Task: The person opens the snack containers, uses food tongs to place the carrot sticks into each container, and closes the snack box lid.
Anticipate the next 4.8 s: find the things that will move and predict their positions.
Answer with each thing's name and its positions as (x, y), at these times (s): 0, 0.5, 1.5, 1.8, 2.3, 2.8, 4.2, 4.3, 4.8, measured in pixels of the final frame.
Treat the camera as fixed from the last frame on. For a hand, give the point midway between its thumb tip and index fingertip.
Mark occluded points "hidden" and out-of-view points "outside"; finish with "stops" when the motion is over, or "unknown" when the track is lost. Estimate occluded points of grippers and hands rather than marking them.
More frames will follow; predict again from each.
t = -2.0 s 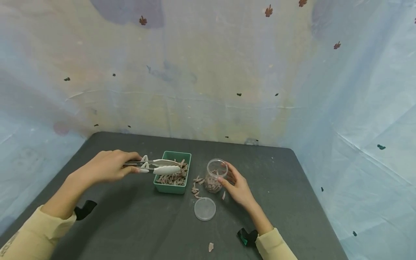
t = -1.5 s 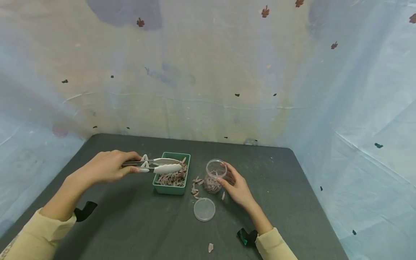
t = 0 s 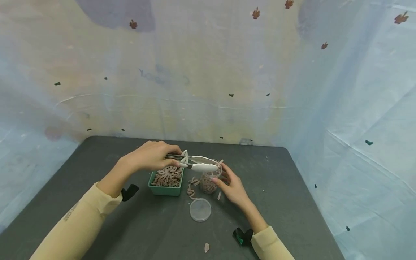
metal food tongs with white tips: (189, 162) (191, 163) (162, 161) (154, 165) (154, 166) (157, 167) (156, 170) (156, 170) (152, 171)
left hand: (178, 162) (180, 162) (151, 162) (143, 164) (144, 164) (149, 164) (146, 171) (146, 171) (142, 172)

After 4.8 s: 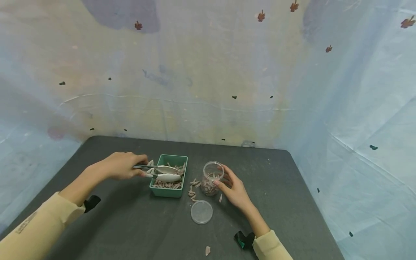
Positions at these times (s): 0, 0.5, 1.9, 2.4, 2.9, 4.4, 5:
metal food tongs with white tips: (155, 171) (150, 169) (176, 155) (188, 160) (192, 164) (149, 166) (149, 166)
bunch of pinkish-brown snack sticks: (177, 172) (177, 169) (204, 154) (216, 160) (218, 165) hidden hidden
left hand: (144, 172) (140, 171) (163, 157) (177, 162) (180, 164) (139, 166) (141, 164)

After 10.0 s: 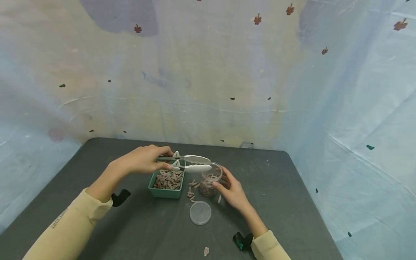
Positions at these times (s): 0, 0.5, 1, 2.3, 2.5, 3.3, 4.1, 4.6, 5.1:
metal food tongs with white tips: (181, 162) (157, 163) (152, 166) (157, 173) (157, 173) (156, 174) (154, 172) (150, 171) (149, 167)
bunch of pinkish-brown snack sticks: hidden hidden hidden hidden hidden (172, 178) (172, 174) (172, 170) (173, 165)
left hand: (170, 164) (146, 166) (143, 165) (150, 172) (150, 172) (149, 174) (144, 172) (138, 172) (137, 168)

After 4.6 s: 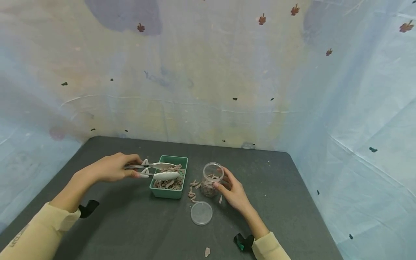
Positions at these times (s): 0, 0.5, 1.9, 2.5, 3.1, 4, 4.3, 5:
metal food tongs with white tips: (151, 170) (150, 167) (165, 156) (179, 155) (191, 157) (191, 165) (191, 166) (183, 157)
bunch of pinkish-brown snack sticks: (173, 170) (175, 165) (190, 154) (204, 153) (216, 156) (214, 167) (214, 170) hidden
left hand: (140, 172) (139, 168) (152, 159) (166, 156) (179, 159) (180, 167) (180, 166) (171, 159)

